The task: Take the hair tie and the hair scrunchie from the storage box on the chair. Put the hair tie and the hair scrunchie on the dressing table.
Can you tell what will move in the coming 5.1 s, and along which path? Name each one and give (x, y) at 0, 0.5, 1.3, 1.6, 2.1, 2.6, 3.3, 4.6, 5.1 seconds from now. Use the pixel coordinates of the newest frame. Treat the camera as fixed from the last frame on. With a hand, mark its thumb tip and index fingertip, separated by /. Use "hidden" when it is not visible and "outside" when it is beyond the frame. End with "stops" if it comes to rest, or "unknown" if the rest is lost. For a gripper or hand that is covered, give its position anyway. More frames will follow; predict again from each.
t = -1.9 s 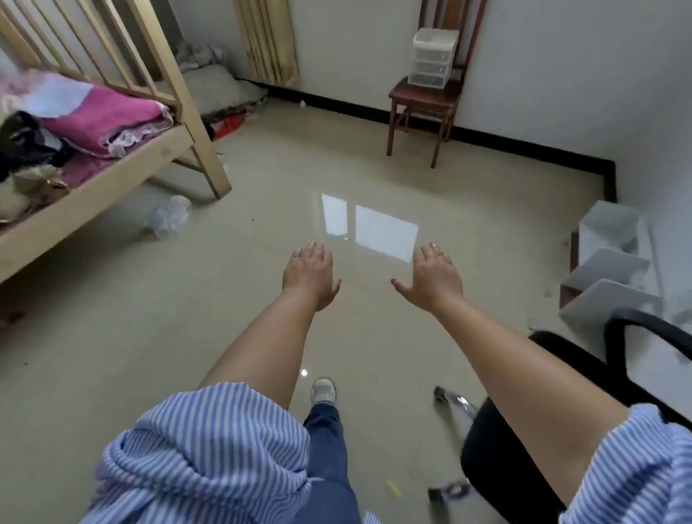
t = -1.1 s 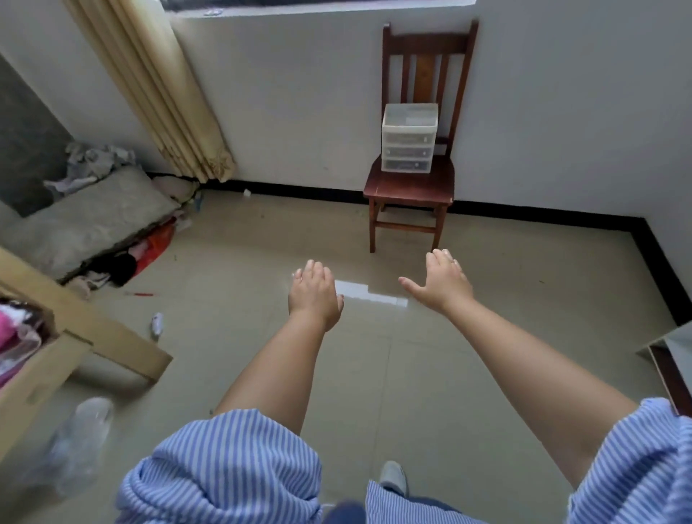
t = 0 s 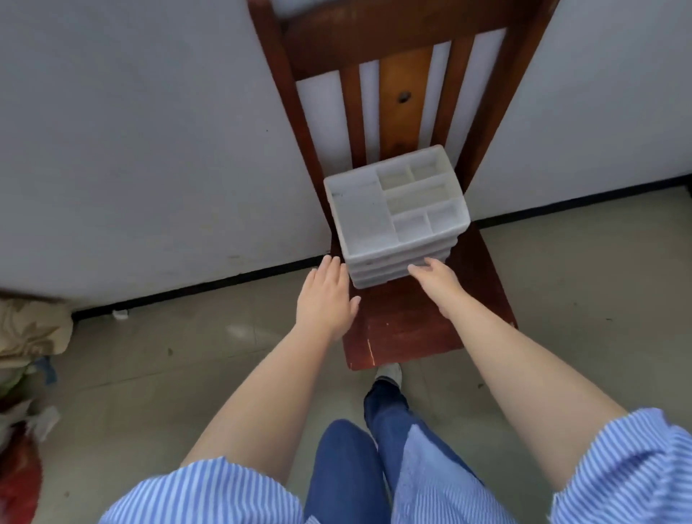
clear plastic storage box drawer: (402, 263) (421, 279) (426, 277) (426, 277) (416, 252) (444, 305) hidden hidden hidden
whitish hair scrunchie: hidden hidden (410, 278) (392, 287) (370, 252) (579, 455) hidden hidden hidden
yellow hair tie: hidden hidden (433, 263) (451, 346) (405, 258) outside hidden hidden hidden
left hand: (358, 291)/(342, 255) (363, 285)/(351, 249) (399, 280)/(402, 276) (386, 289)/(387, 288) (357, 252)/(361, 250) (595, 467)/(591, 451) unknown
right hand: (408, 270)/(421, 262) (409, 291)/(414, 288) (440, 268)/(437, 266) (458, 342)/(450, 347) (411, 258)/(406, 257) outside unknown

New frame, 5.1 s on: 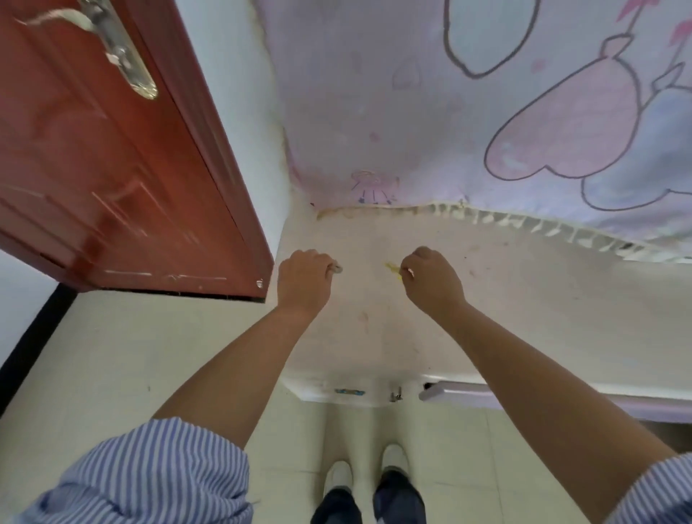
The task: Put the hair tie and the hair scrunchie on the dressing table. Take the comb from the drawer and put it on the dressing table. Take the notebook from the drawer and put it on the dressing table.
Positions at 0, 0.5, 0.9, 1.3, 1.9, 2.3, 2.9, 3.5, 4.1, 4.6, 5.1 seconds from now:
whitish hair scrunchie: (334, 268) (328, 292) stops
yellow hair tie: (396, 270) (393, 289) stops
lilac-fronted dressing table drawer: (573, 402) (573, 402) (573, 402) (608, 415) (615, 443) (590, 445) stops
teal tail comb: hidden hidden hidden hidden (516, 428) (504, 439) (553, 438) (456, 318) (439, 293) stops
teal wide-tooth comb: hidden hidden hidden hidden (545, 412) (512, 405) (608, 415) (503, 289) (498, 302) stops
light green notebook: hidden hidden hidden hidden (658, 424) (658, 424) (658, 424) (658, 424) (658, 424) (626, 417) (626, 455)
left hand: (327, 260)/(333, 262) (354, 325)/(357, 309) (507, 438)/(510, 403) (516, 427)/(505, 409) (558, 489)/(525, 488) (488, 427)/(482, 424) (537, 414)/(537, 418) (452, 320)/(448, 305) (519, 345)/(505, 329) (607, 427)/(586, 414) (604, 465)/(587, 449)
right hand: (407, 266)/(406, 268) (452, 347)/(447, 334) (594, 445)/(596, 420) (606, 442)/(599, 437) (630, 508)/(629, 516) (551, 430)/(542, 400) (603, 402)/(613, 399) (493, 305)/(490, 285) (594, 389)/(579, 379) (641, 424)/(660, 419) (681, 471)/(663, 450)

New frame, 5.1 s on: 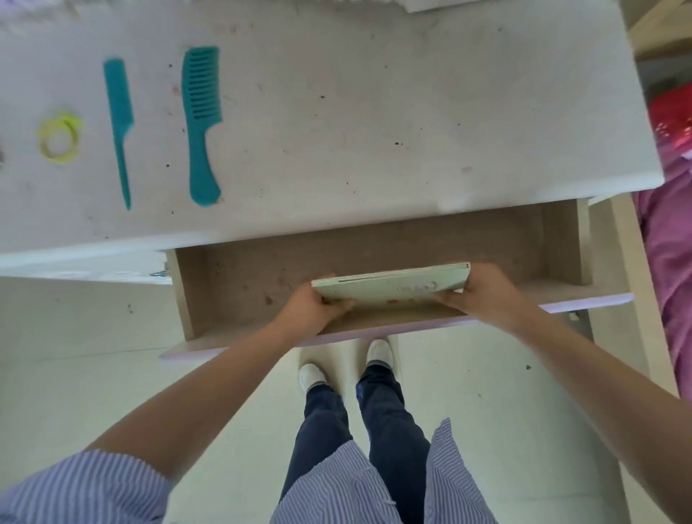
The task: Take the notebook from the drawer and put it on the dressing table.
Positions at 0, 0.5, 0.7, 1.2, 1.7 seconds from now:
lilac-fronted dressing table drawer: (389, 276) (389, 276) (389, 276) (399, 273) (393, 228)
light green notebook: (393, 285) (334, 118) (318, 117) stops
left hand: (350, 302)/(347, 288) (257, 172)/(250, 161) (278, 234)/(266, 215) (316, 326)/(284, 281) (276, 274)/(245, 225)
right hand: (432, 293)/(426, 273) (332, 155)/(330, 150) (334, 185)/(335, 203) (424, 329)/(377, 270) (410, 248)/(406, 181)

